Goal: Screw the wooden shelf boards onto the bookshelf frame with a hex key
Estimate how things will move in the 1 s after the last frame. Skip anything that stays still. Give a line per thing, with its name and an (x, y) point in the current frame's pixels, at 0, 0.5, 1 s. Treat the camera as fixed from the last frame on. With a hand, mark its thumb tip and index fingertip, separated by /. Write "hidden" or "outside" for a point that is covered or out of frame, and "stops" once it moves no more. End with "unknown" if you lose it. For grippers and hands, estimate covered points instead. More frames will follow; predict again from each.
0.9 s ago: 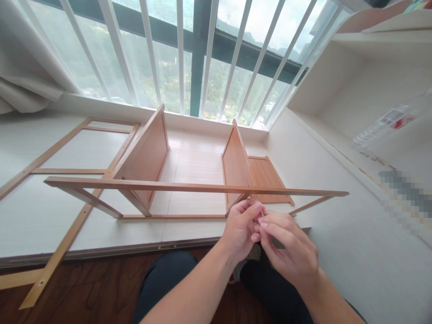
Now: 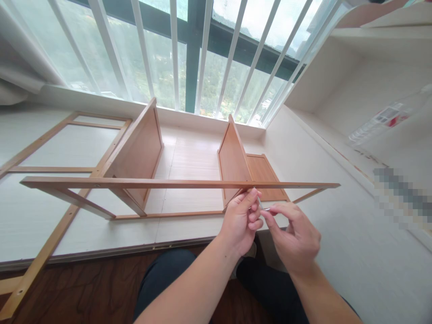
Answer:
left hand: (256, 189)/(259, 197) (256, 187)/(259, 193) (264, 199)/(265, 207)
right hand: (265, 214)/(270, 211) (265, 210)/(266, 211) (263, 216)/(267, 221)

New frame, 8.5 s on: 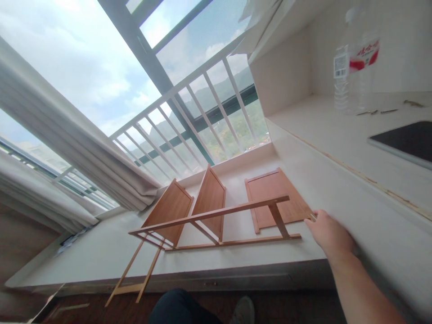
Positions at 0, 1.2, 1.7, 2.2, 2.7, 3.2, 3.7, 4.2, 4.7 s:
wooden shelf board: (275, 198) (272, 202) (278, 187) (287, 185) (282, 190) (277, 185) (273, 179) (266, 180) (264, 179)
right hand: (307, 218)/(313, 214) (293, 221)/(298, 224) (298, 201)/(302, 208) (302, 198)/(304, 202) (300, 204)/(302, 208) (289, 206)/(292, 208) (289, 203)/(290, 205) (284, 204)/(284, 200) (288, 205)/(282, 197)

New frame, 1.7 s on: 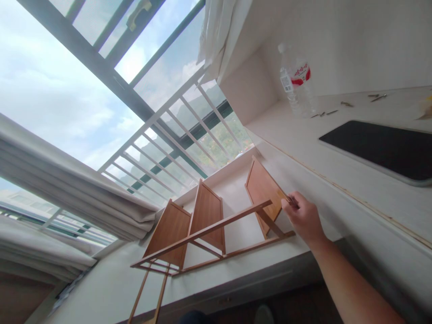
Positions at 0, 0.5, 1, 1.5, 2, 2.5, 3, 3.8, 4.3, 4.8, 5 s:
wooden shelf board: (264, 192) (270, 188) (267, 194) (261, 190) (257, 186) (251, 188) (249, 188) (256, 190) (249, 186) stops
right hand: (283, 201)/(288, 206) (284, 198)/(287, 201) (283, 205)/(286, 207) (274, 208)/(278, 209) (273, 205)/(277, 206) (270, 207)/(271, 202) (273, 208)/(268, 201) (269, 210)/(265, 207) (269, 216)/(265, 209) (263, 230)/(265, 211) (267, 224)/(265, 213)

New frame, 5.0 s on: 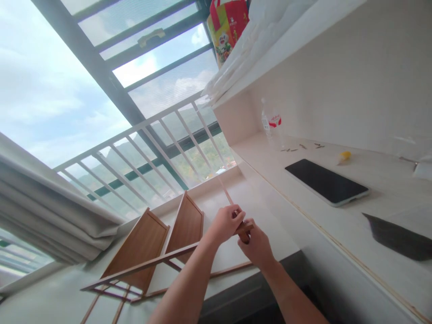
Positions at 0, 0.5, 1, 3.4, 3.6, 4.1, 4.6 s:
wooden shelf board: (231, 202) (236, 215) (239, 220) (230, 208) stops
small metal screw: (294, 149) (294, 149) hidden (245, 239) (245, 238) hidden hidden
left hand: (243, 214)/(242, 222) (242, 195)/(237, 201) (283, 151)/(285, 148) (247, 232)/(249, 233) (246, 232)/(247, 231) (248, 233)/(248, 232) (250, 226)/(253, 237)
right hand: (245, 239)/(243, 228) (244, 236)/(241, 226) (243, 234)/(241, 222) stops

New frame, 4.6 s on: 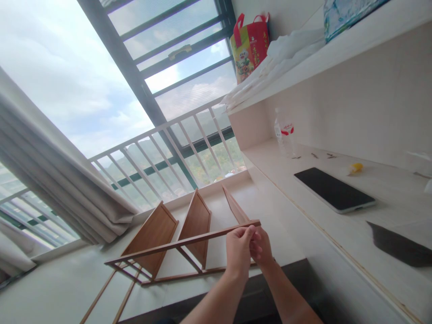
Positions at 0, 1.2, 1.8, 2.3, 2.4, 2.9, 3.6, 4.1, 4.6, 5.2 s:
left hand: (256, 224)/(258, 235) (254, 231)/(253, 212) (254, 229)/(255, 224) (254, 231)/(251, 226) (254, 231)/(251, 226) (252, 233)/(247, 224) (252, 233)/(249, 217) stops
right hand: (249, 231)/(247, 234) (247, 231)/(246, 229) (248, 233)/(246, 229) (249, 234)/(248, 226) (253, 229)/(252, 225) (244, 240)/(247, 226) (248, 234)/(245, 220) (250, 235)/(246, 221) stops

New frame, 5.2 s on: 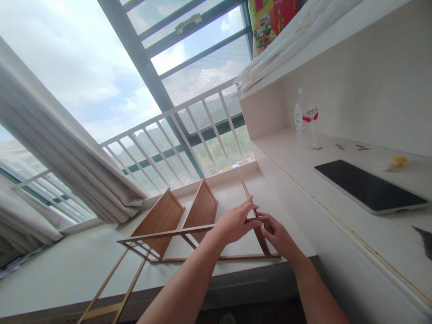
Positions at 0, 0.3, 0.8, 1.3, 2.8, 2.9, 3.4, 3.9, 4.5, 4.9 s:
metal hex key: hidden hidden hidden (270, 231) (264, 234) (263, 237) (262, 239) (262, 244) (264, 241) (273, 251)
right hand: (260, 227)/(256, 215) (262, 225)/(257, 217) (275, 222)/(273, 220) (270, 235)/(268, 235) (265, 237)/(265, 246) (262, 236)/(265, 246) (262, 232)/(269, 236) (262, 234)/(266, 236) (265, 243)/(260, 234) (269, 246)/(261, 239)

